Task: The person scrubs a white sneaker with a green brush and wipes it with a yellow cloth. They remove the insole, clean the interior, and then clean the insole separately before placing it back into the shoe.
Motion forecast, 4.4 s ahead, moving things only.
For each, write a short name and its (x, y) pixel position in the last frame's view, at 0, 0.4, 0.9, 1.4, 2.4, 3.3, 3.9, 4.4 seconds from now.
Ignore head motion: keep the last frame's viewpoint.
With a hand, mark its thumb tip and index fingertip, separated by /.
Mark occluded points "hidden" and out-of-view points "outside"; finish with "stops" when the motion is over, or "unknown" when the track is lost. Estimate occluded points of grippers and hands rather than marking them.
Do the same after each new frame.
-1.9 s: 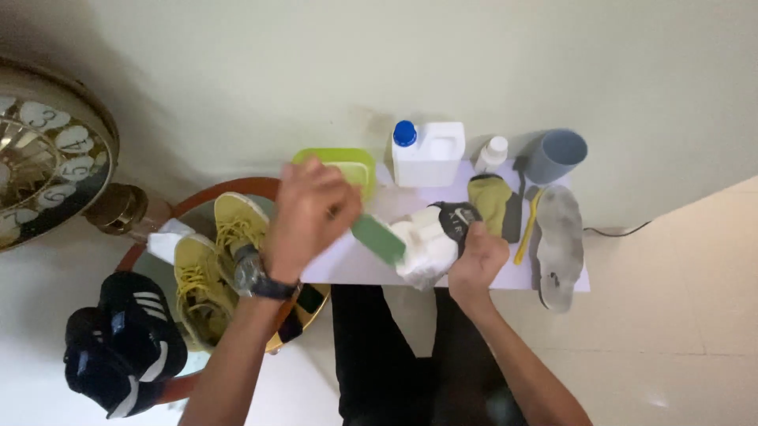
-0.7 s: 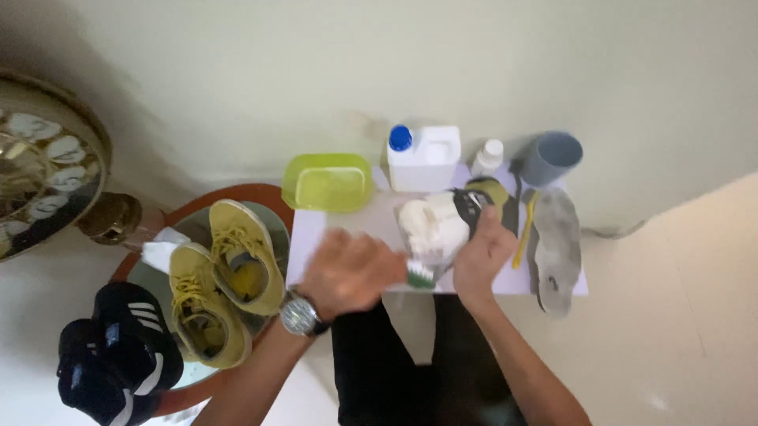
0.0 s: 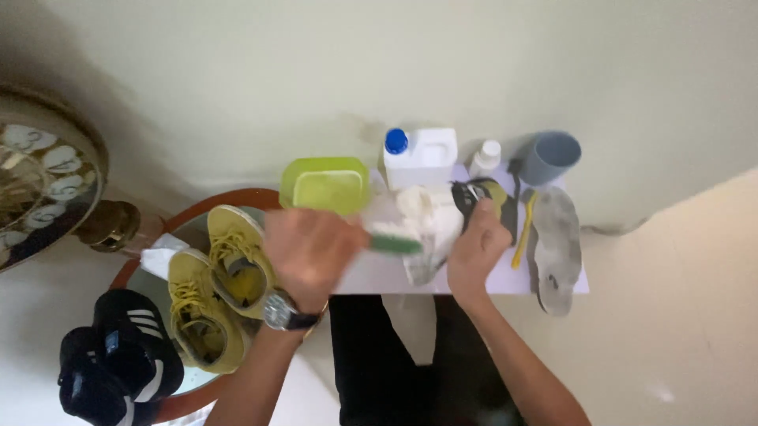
white sneaker with black swoosh: (436, 228) (426, 227) (427, 216) (427, 215) (425, 213) (436, 209) (442, 212) (434, 216)
green scrub brush: (390, 244) (385, 229) (405, 279) (408, 279) (405, 272) (403, 285) (325, 212) (324, 191)
left hand: (366, 217)/(357, 232) (358, 208)/(353, 225) (399, 247)/(386, 261) (396, 240)/(387, 260) (390, 237)/(380, 254) (403, 253)/(390, 261) (304, 208)/(304, 221) (302, 207)/(291, 190)
right hand: (486, 204)/(463, 240) (477, 196)/(457, 237) (477, 182)/(462, 229) (480, 181)/(460, 224) (479, 177)/(460, 219) (491, 175)/(462, 210) (500, 181)/(466, 203) (493, 186)/(462, 213)

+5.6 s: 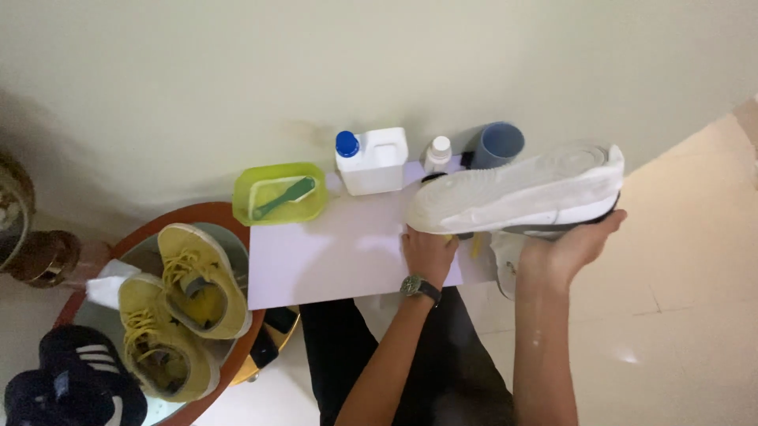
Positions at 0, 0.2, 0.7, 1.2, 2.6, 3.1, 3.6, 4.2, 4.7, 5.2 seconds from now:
white sneaker with black swoosh: (523, 195) (514, 188) (441, 183) (415, 203) (395, 263) (387, 273) (403, 234) (385, 245) stops
green scrub brush: (285, 198) (285, 198) (285, 198) (285, 198) (285, 198) (285, 198) (285, 198) (285, 198) (262, 211) (267, 211)
yellow and grey cloth: (456, 234) (450, 238) (439, 314) (397, 336) (330, 211) (327, 227) (304, 276) (258, 269) (256, 265) (257, 258)
left hand: (453, 238)/(442, 217) (440, 237)/(434, 222) (459, 338)/(421, 294) (423, 346)/(381, 315) (362, 200)/(338, 183) (347, 223)/(352, 210) (282, 275)/(293, 251) (247, 263)/(262, 252) (247, 262)/(256, 252) (239, 261)/(255, 248)
right hand: (620, 214)/(599, 184) (609, 207)/(587, 176) (526, 196)/(502, 168) (482, 188)/(469, 173) (382, 246)/(383, 207) (393, 278)/(396, 257) (347, 235)/(368, 225) (308, 237)/(321, 234) (276, 210)/(274, 199) (281, 205)/(280, 200)

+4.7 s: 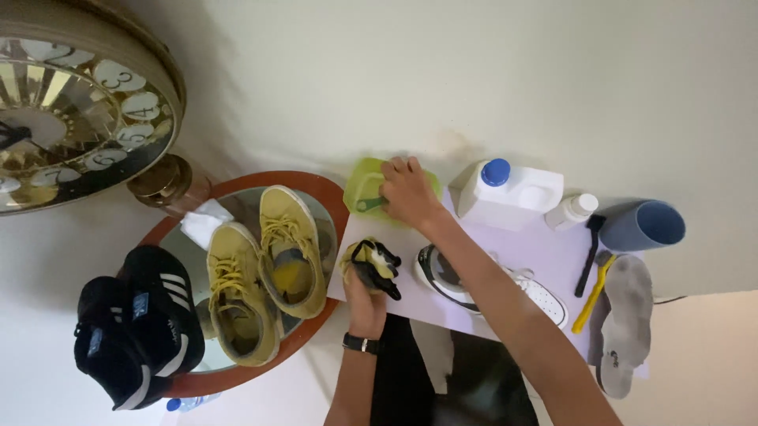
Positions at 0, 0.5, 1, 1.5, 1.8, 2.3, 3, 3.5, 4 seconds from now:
green scrub brush: (372, 202) (374, 203) (396, 186) (400, 187) (384, 177) (392, 188) (386, 177) (389, 182) (391, 182)
yellow and grey cloth: (373, 265) (375, 258) (356, 228) (361, 205) (372, 194) (386, 193) (381, 184) (386, 189) (391, 188)
left hand: (354, 253)/(359, 243) (348, 250)/(358, 239) (355, 227)/(334, 202) (334, 210)/(342, 192) (387, 205)/(349, 165) (404, 201)/(395, 173) (382, 186)/(383, 167) (380, 202)/(379, 180) (388, 191)/(383, 172)
right hand: (387, 207)/(390, 196) (391, 203)/(393, 198) (400, 185)/(402, 185) (406, 183)/(406, 183) (403, 194)/(398, 190) (414, 190)/(412, 200) (405, 193)/(393, 177) (413, 201)/(396, 182) (408, 184)/(379, 159)

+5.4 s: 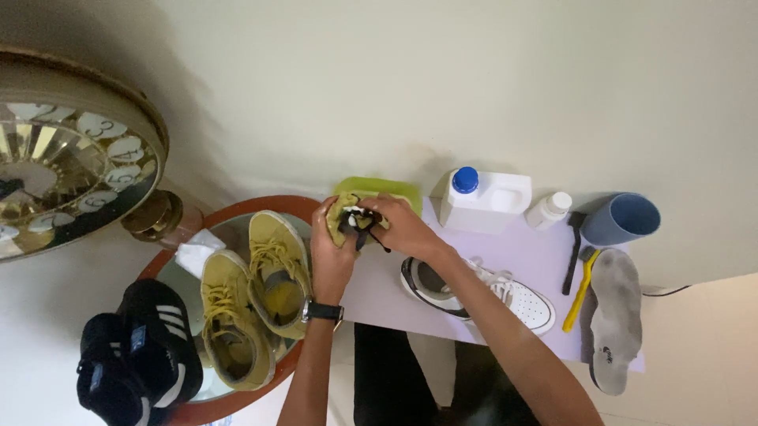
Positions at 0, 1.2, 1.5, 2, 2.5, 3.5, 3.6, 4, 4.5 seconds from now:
green scrub brush: (355, 219) (364, 208) (366, 206) (372, 209) (381, 211) (393, 215) (390, 214) (379, 213) (363, 207)
yellow and grey cloth: (353, 220) (323, 227) (343, 264) (375, 271) (354, 262) (545, 265) (531, 251) stops
left hand: (349, 227)/(333, 196) (331, 230)/(315, 207) (334, 261)/(316, 247) (373, 260)/(332, 245) (354, 269)/(335, 247) (548, 262)/(573, 237) (493, 252)/(506, 233) (369, 220)/(381, 233) (366, 216)/(369, 220)
right hand: (372, 224)/(355, 207) (358, 214)/(353, 222) (369, 208)/(361, 210) (370, 213)/(363, 202) (381, 218)/(367, 200) (395, 222)/(381, 203) (392, 221)/(380, 202) (387, 230)/(374, 215) (403, 253)/(394, 214)

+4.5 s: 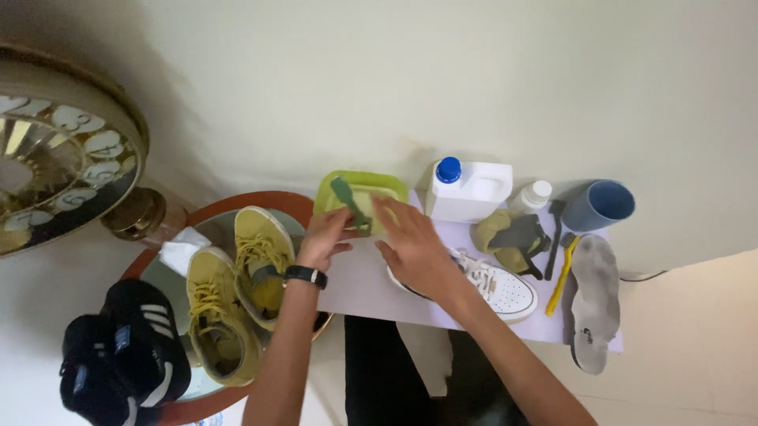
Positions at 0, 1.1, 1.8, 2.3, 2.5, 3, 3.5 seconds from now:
white sneaker with black swoosh: (468, 283) (468, 283) (451, 282) (462, 286) stops
green scrub brush: (347, 200) (355, 213) (342, 214) (375, 250) (385, 273) (391, 279) (384, 280)
left hand: (350, 209)/(353, 213) (337, 221)/(339, 243) (326, 231)/(335, 244) (355, 255)/(354, 284) (364, 271)/(363, 301) (367, 269)/(369, 297) (367, 277)/(368, 287)
right hand: (387, 243)/(377, 205) (507, 239)/(515, 241) (487, 331)/(498, 266) (517, 303)/(509, 280) (531, 280)/(512, 279) (546, 292)/(514, 290) (549, 301)/(512, 293)

